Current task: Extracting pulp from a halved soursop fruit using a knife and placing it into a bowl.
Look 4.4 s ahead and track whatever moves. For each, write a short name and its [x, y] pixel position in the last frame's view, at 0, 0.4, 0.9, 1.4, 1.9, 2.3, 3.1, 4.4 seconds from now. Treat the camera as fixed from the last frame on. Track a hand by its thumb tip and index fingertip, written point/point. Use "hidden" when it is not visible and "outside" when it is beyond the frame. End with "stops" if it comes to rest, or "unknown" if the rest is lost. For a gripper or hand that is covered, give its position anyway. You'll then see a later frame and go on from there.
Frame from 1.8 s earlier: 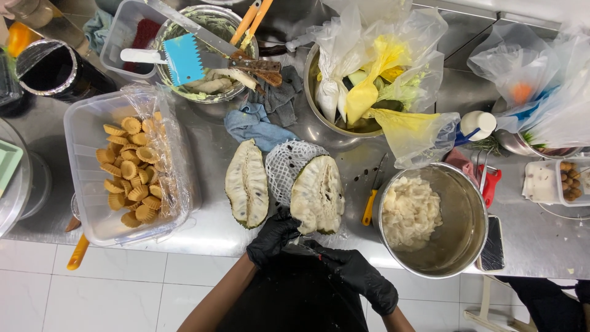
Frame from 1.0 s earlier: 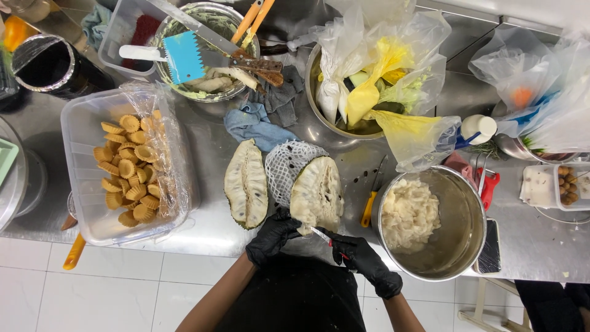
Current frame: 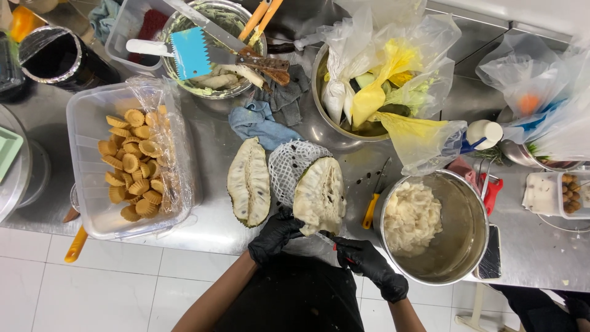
right hand: [341, 249]/[332, 243] [335, 257]/[327, 228] [326, 269]/[322, 236] [335, 251]/[329, 255] [344, 261]/[339, 245] [338, 264]/[333, 231] [347, 258]/[345, 223] [327, 262]/[341, 222]

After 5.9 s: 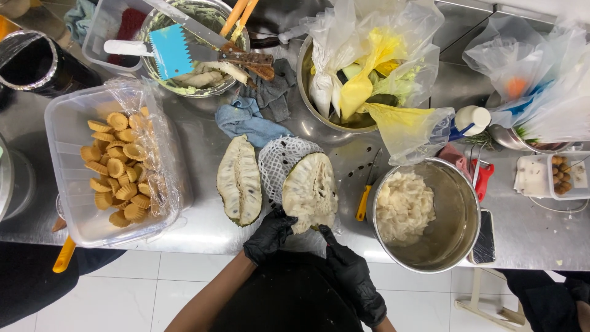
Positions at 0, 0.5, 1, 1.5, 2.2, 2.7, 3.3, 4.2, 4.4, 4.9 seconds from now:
red-handled paring knife: hidden hidden [326, 238] [328, 235] [320, 219] [314, 212] [302, 211] [305, 210] [307, 207] [306, 200]
left hand: [295, 218]/[296, 209] [293, 218]/[296, 208] [289, 219]/[293, 203] [285, 218]/[291, 208] [281, 216]/[289, 206] stops
right hand: [330, 256]/[329, 233] [327, 248]/[329, 222] [325, 249]/[328, 224] [326, 244]/[331, 223] [313, 223]/[317, 210] [309, 217]/[314, 209] [300, 222]/[305, 212] [300, 219]/[304, 211] [301, 218]/[307, 211] [303, 210]/[304, 203]

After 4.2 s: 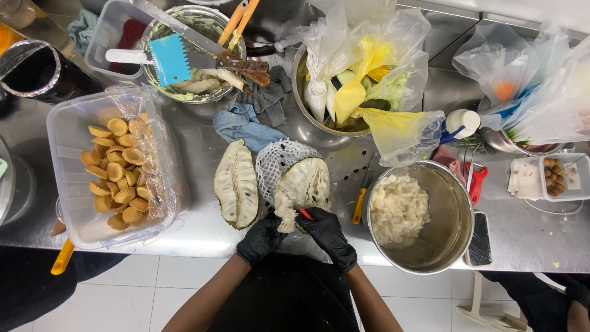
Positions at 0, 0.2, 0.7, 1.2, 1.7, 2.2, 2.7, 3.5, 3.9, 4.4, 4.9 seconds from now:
red-handled paring knife: [302, 211] [304, 208] [303, 202] [340, 219] [321, 243] [312, 233] [317, 233] [322, 231] [317, 233] [312, 225] [320, 232]
left hand: [278, 216]/[284, 206] [279, 216]/[284, 207] [278, 217]/[283, 207] [282, 217]/[285, 201] [294, 229]/[296, 219] [293, 224]/[295, 215] [291, 219]/[294, 213] [290, 220]/[291, 213] [290, 226]/[269, 196] [295, 216]/[295, 208] [303, 220]/[308, 202]
right hand: [298, 220]/[301, 212] [298, 219]/[304, 212] [301, 211]/[302, 205] [331, 227]/[350, 201] [324, 255]/[323, 234] [319, 254]/[318, 233] [320, 247]/[319, 228] [325, 245]/[324, 226] [324, 246]/[323, 231] [318, 241]/[317, 227] [334, 244]/[325, 239]

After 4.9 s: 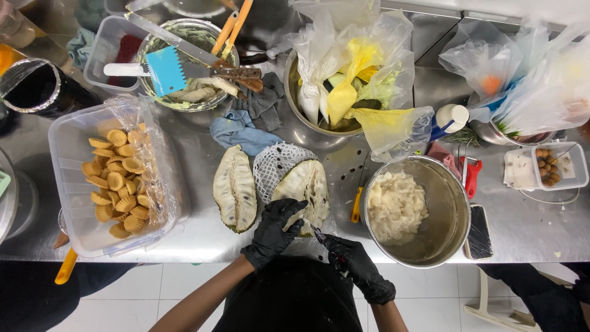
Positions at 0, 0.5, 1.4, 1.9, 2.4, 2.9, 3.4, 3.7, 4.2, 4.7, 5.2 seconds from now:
red-handled paring knife: [318, 233] [327, 238] [315, 227] [324, 225] [330, 223] [339, 215] [336, 243] [365, 251] [409, 244] [438, 245] [439, 244]
small piece of white soursop pulp: hidden [297, 209] [305, 220] [310, 225] [313, 229] [316, 233] hidden hidden hidden hidden hidden
left hand: [301, 222]/[304, 204] [298, 214]/[308, 209] [301, 221]/[305, 221] [308, 232]/[314, 227] [318, 242]/[323, 234] [313, 240]/[318, 239] [384, 217]/[377, 215] [372, 200]/[382, 202] [408, 225]/[414, 227] [388, 210]/[384, 199] [377, 237]/[377, 233]
right hand: [332, 244]/[324, 240] [345, 256]/[336, 244] [324, 247]/[321, 231] [328, 240]/[328, 222] [329, 234]/[328, 223] [334, 227]/[326, 222] [330, 241]/[337, 235] [372, 268]/[366, 256] [419, 259]/[401, 253] [442, 261]/[434, 249] [447, 261]/[437, 250]

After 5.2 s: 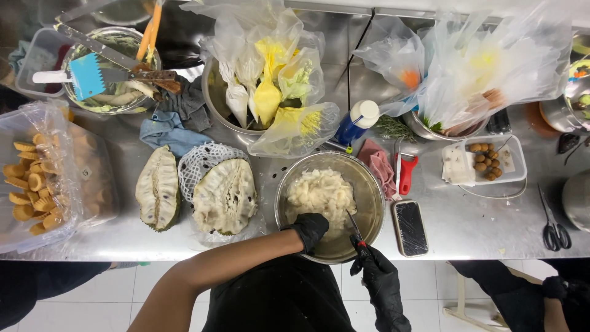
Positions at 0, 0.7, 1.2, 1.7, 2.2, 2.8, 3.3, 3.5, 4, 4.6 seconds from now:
red-handled paring knife: [360, 240] [344, 249] [344, 252] [344, 250] [347, 250] [322, 229] [291, 221] [245, 239] [226, 215] [224, 219]
left hand: [318, 236]/[318, 232] [313, 236]/[311, 234] [314, 243]/[314, 240] [302, 243]/[300, 236] [299, 252]/[304, 249] [250, 196]/[245, 181] [200, 192]/[191, 177] [214, 221]/[191, 195] [216, 212]/[203, 194] [210, 207]/[212, 204]
right hand: [364, 257]/[359, 246] [345, 254]/[343, 246] [343, 257]/[342, 248] [345, 256]/[342, 244] [347, 258]/[347, 250] [327, 240]/[328, 229] [301, 236]/[297, 229] [253, 254]/[251, 239] [227, 227]/[232, 216] [225, 229]/[226, 211]

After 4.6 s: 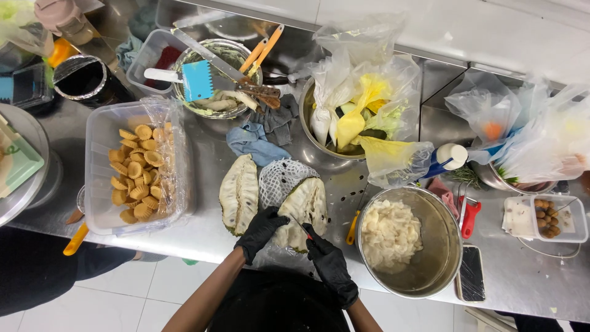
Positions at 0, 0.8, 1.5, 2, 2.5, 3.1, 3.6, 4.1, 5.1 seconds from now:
red-handled paring knife: [307, 234] [316, 223] [311, 220] [315, 222] [310, 220] [303, 201] [309, 215] [311, 231] [304, 234]
left hand: [287, 220]/[284, 215] [292, 213]/[288, 209] [296, 212]/[295, 202] [294, 204]/[294, 198] [293, 203]/[299, 199] [286, 205]/[290, 202] [283, 201]/[280, 186] [286, 213]/[285, 204] [291, 214]/[288, 216]
right hand: [308, 244]/[308, 226] [321, 243]/[319, 218] [313, 236]/[311, 216] [314, 237]/[315, 218] [312, 229]/[310, 212] [313, 220]/[305, 201] [311, 224]/[308, 207] [310, 241]/[310, 222] [303, 256]/[307, 233]

